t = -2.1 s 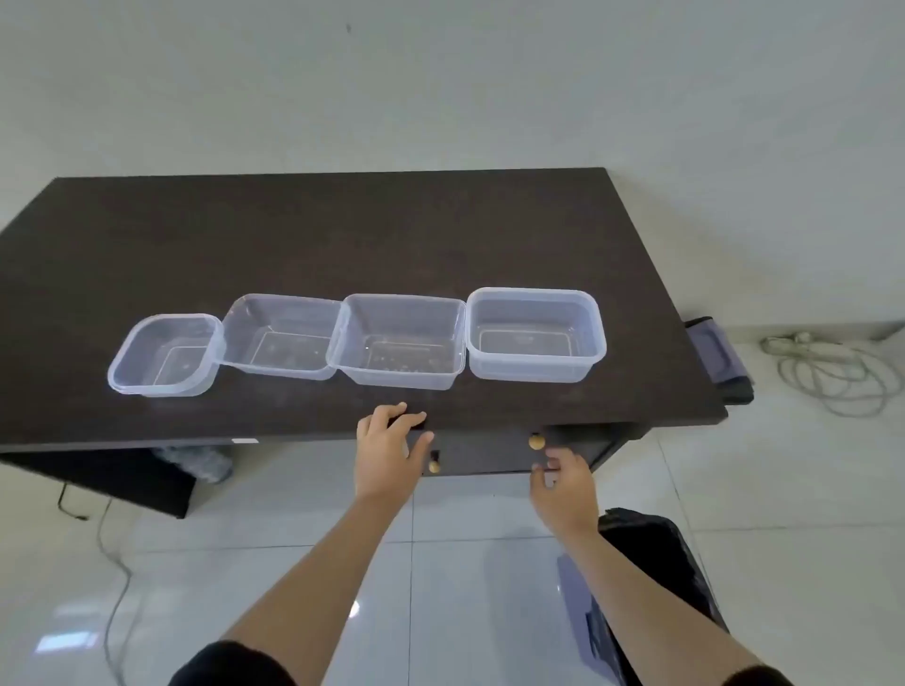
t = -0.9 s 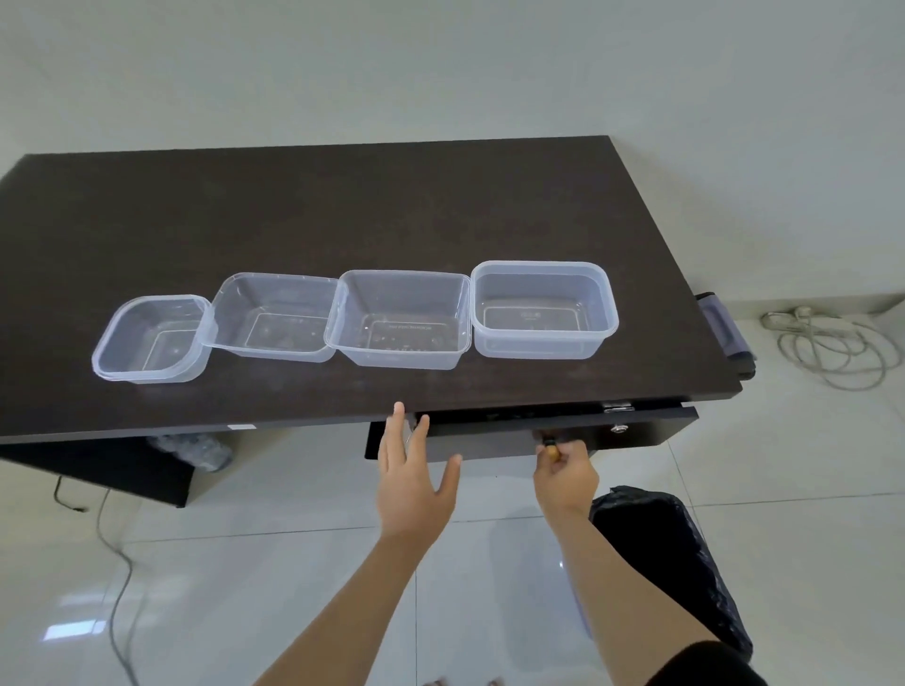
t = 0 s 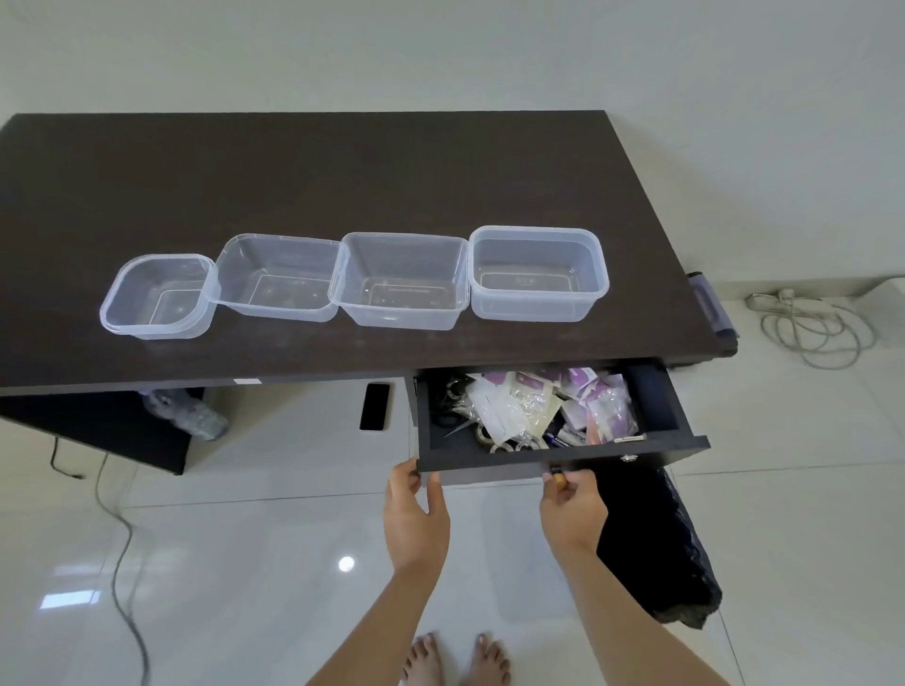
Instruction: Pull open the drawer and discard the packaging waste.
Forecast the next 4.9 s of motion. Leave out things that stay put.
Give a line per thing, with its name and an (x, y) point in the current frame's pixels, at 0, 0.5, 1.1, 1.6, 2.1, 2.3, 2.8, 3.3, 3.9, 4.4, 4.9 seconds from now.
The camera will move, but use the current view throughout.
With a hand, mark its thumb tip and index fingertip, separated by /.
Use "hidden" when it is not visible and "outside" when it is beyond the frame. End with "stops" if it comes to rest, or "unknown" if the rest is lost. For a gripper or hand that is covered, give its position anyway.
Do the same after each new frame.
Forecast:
dark desk drawer: (552, 421) (558, 451) (557, 469) stops
pink and cream packaging bundle: (516, 400) (516, 400) (516, 400) (516, 400) (516, 400) (516, 400) (571, 429) (562, 427) (558, 447) (658, 505) (857, 492)
purple and white packaging bundle: (594, 399) (594, 399) (594, 399) (594, 399) (594, 399) (594, 399) (598, 446) (603, 445) (631, 444) (729, 484) outside
left hand: (434, 475)/(420, 462) (435, 541)/(426, 529) (439, 592)/(429, 579) (461, 562)/(443, 535) (540, 476)/(500, 421) (542, 494)/(506, 409) (524, 490)/(508, 448) (513, 459)/(509, 457) (516, 465)/(507, 453) (610, 494)/(584, 488) (787, 489)/(748, 471)
right hand: (551, 476)/(558, 482) (563, 536)/(570, 543) (572, 585)/(580, 584) (602, 562)/(610, 565) (578, 473)/(613, 448) (565, 466)/(607, 406) (587, 479)/(583, 427) (598, 466)/(598, 443) (624, 458)/(626, 446) (705, 494)/(720, 493) (860, 502)/outside

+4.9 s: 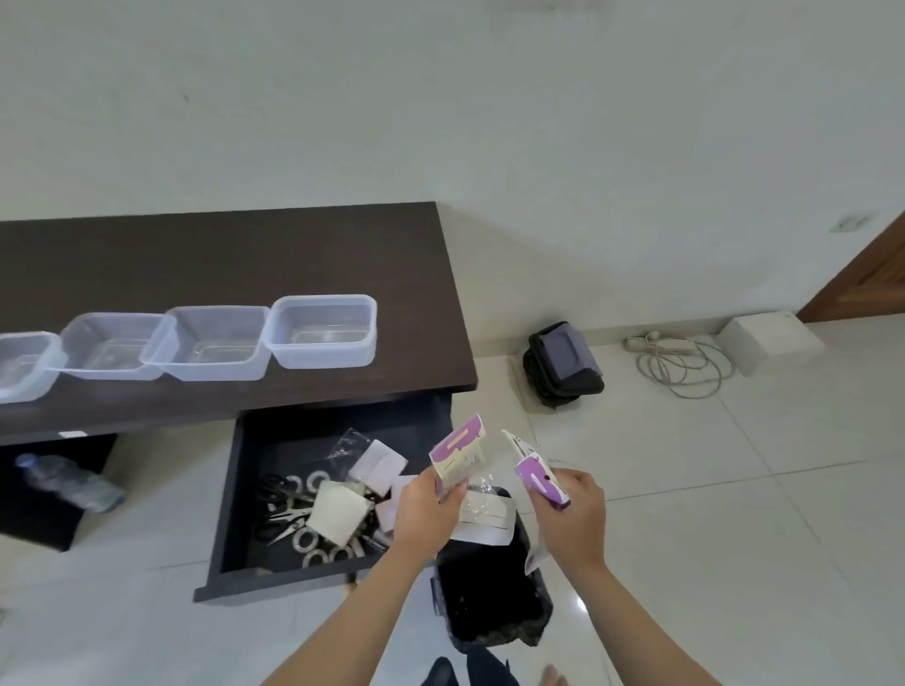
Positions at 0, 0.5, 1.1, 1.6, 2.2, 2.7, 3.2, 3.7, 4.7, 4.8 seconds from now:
pink and cream packaging bundle: (462, 468) (526, 537) (481, 575) (466, 573) (486, 596) stops
purple and white packaging bundle: (537, 475) (603, 524) (526, 557) (493, 553) (494, 578) stops
clear plastic wrapper: (348, 451) (348, 451) (348, 451) (348, 451) (348, 451) (348, 451) (348, 451) (342, 461) (395, 444) (423, 442)
clear plastic sleeve: hidden hidden hidden hidden hidden hidden (349, 447) (357, 454) (412, 418) (448, 422)
left hand: (464, 479)/(452, 470) (545, 548)/(529, 556) (491, 580)/(489, 583) (487, 573)/(451, 558) (519, 584)/(499, 567) (378, 516)/(372, 507) (320, 471)/(308, 455) (333, 479)/(325, 454) (372, 463)/(354, 447) (400, 469)/(389, 451)
right hand: (532, 486)/(549, 504) (605, 532)/(629, 549) (521, 558)/(534, 566) (487, 553)/(503, 541) (543, 541)/(541, 537) (436, 484)/(433, 478) (355, 475)/(365, 453) (367, 473)/(366, 458) (428, 428)/(429, 413) (458, 432)/(459, 417)

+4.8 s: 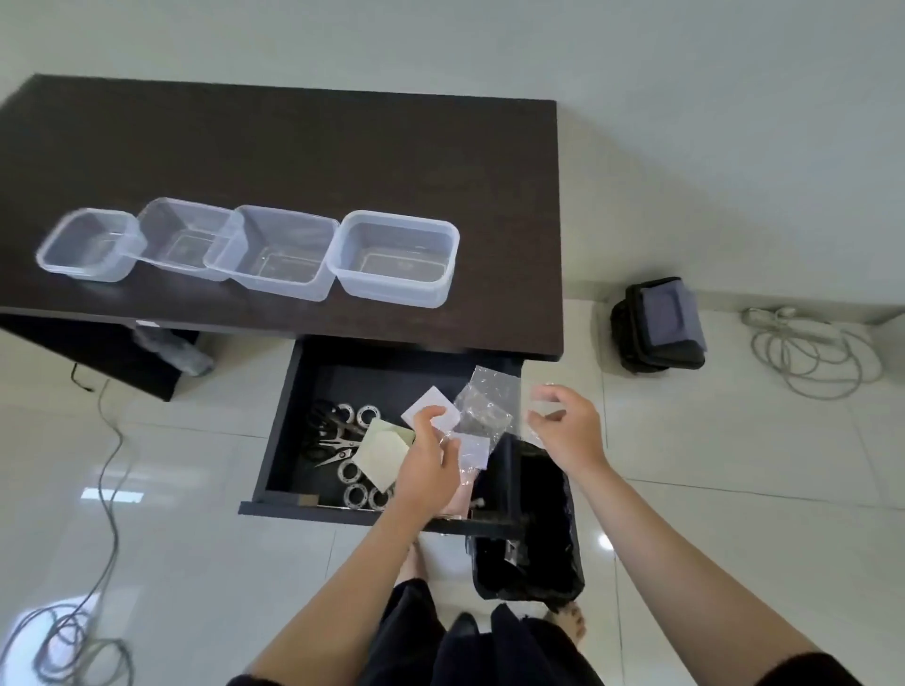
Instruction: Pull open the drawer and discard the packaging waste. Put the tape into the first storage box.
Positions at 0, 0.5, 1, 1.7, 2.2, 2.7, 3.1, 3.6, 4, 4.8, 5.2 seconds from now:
clear plastic wrapper: (484, 407) (581, 505) (538, 542) (518, 508) (518, 508) hidden hidden hidden hidden hidden hidden
clear plastic sleeve: (518, 399) (643, 492) (585, 541) (550, 523) hidden hidden hidden hidden hidden hidden hidden
pale yellow sticky notes: (383, 453) (383, 453) (383, 453) (383, 453) (383, 453) (383, 453) (379, 439) (395, 431) stops
left hand: (453, 440)/(445, 416) (595, 533)/(589, 509) (538, 577)/(545, 565) (539, 559)/(525, 539) (553, 540)/(546, 516) (362, 466)/(357, 451) (337, 463)/(339, 444) (330, 455)/(338, 425) (332, 457)/(334, 417) (345, 438)/(336, 426) (354, 479)/(348, 462)
right hand: (527, 412)/(531, 394) (658, 506)/(657, 483) (604, 561)/(595, 535) (579, 552)/(574, 523) (584, 500)/(574, 479) (442, 455)/(433, 446) (360, 469)/(350, 455) (376, 473)/(375, 456) (378, 480)/(385, 468) (381, 492)/(384, 489) (395, 489)/(390, 492)

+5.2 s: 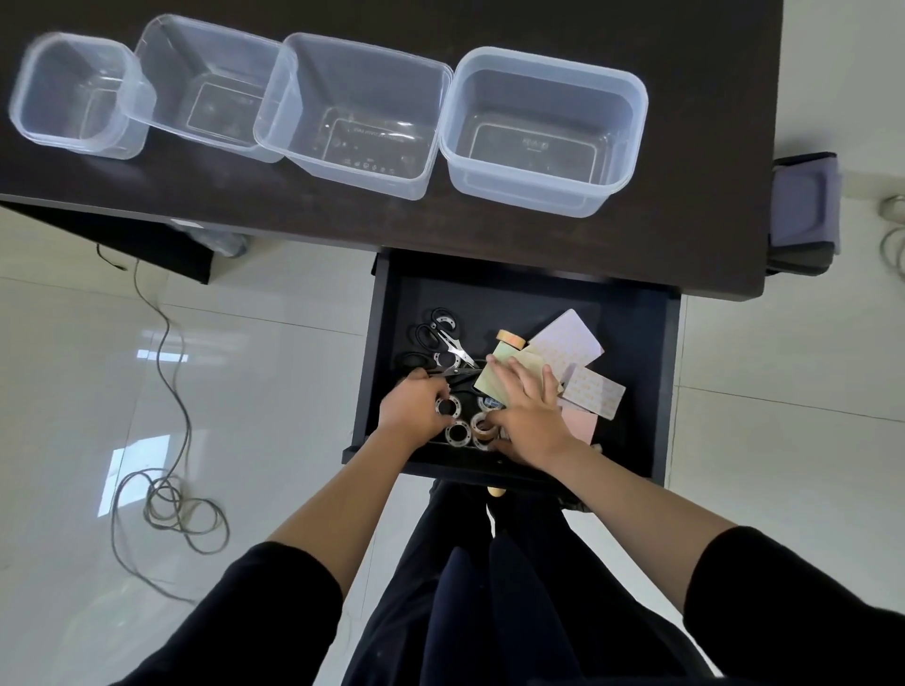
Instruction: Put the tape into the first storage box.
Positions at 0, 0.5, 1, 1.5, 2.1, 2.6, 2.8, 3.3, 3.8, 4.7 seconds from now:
pair of orange tape rolls: (452, 420) (457, 424) (455, 413) (397, 370) (87, 289) outside (18, 70) (95, 119) stops
pair of orange tape rolls: (484, 427) (483, 425) (485, 417) (450, 368) (151, 262) (69, 100) (85, 74) (106, 94) stops
left hand: (456, 418)/(445, 397) (459, 420)/(445, 411) (455, 415)/(446, 411) (390, 377)/(388, 354) (57, 306)/(71, 281) outside outside/(3, 55) (25, 89)/(42, 69) (69, 239)/(83, 217) (410, 358)/(419, 333)
right hand: (501, 431)/(496, 434) (492, 419)/(495, 428) (494, 423)/(493, 423) (457, 375)/(443, 360) (117, 268)/(95, 260) (11, 85)/outside (28, 49)/(16, 39) (71, 84)/(45, 56) (103, 235)/(86, 209) (467, 403)/(463, 384)

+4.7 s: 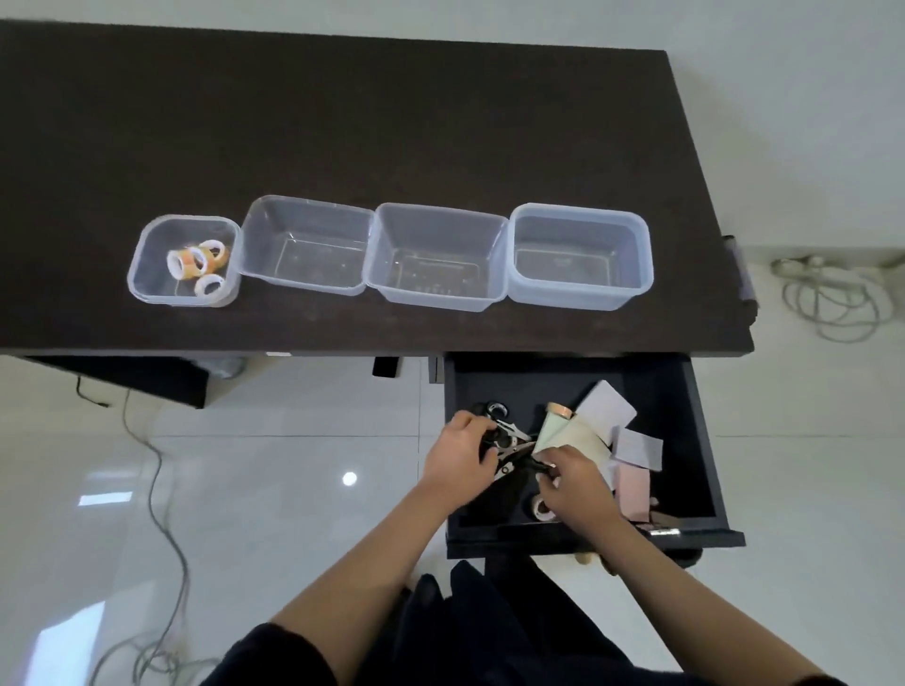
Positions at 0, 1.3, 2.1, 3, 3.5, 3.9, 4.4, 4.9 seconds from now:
single tape roll: (496, 413) (496, 413) hidden (506, 484) (433, 425) (252, 382) (153, 265) (176, 256)
two small tape rolls: hidden (542, 425) (559, 436) (549, 435) (469, 409) (312, 371) (190, 268) (209, 265)
left hand: (494, 444)/(493, 421) (491, 490)/(512, 464) (484, 499)/(490, 479) (496, 475)/(504, 450) (417, 427)/(427, 399) (227, 385)/(232, 351) (118, 262)/(125, 228) (157, 261)/(166, 220)
right hand: (543, 478)/(533, 461) (553, 425)/(548, 421) (567, 434)/(558, 426) (553, 433)/(547, 425) (466, 413)/(464, 401) (298, 379)/(291, 365) (168, 262)/(162, 253) (193, 246)/(187, 236)

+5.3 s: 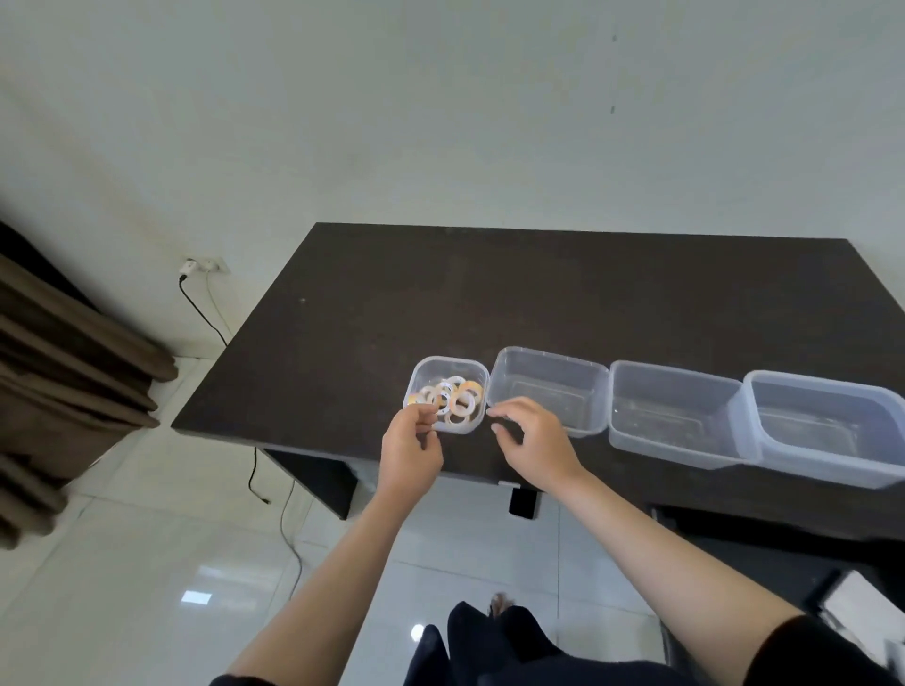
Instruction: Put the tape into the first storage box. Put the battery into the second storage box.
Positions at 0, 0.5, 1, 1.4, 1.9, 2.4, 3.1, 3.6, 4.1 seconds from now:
pale yellow sticky notes: (866, 677) (866, 677) (866, 677) (874, 673) (860, 673) (767, 638) (737, 620) (726, 619) (726, 619)
left hand: (429, 436)/(437, 414) (573, 621)/(579, 597) outside/(792, 665) outside/(828, 628) outside/(825, 607) outside/(718, 581) (756, 669)/(700, 601) (829, 683)/(796, 642) outside/(814, 685)
right hand: (497, 428)/(488, 415) (625, 635)/(612, 612) outside/(835, 678) outside/(904, 646) outside/(889, 649) outside/(890, 664) (892, 640)/(869, 593) outside/(903, 663) outside

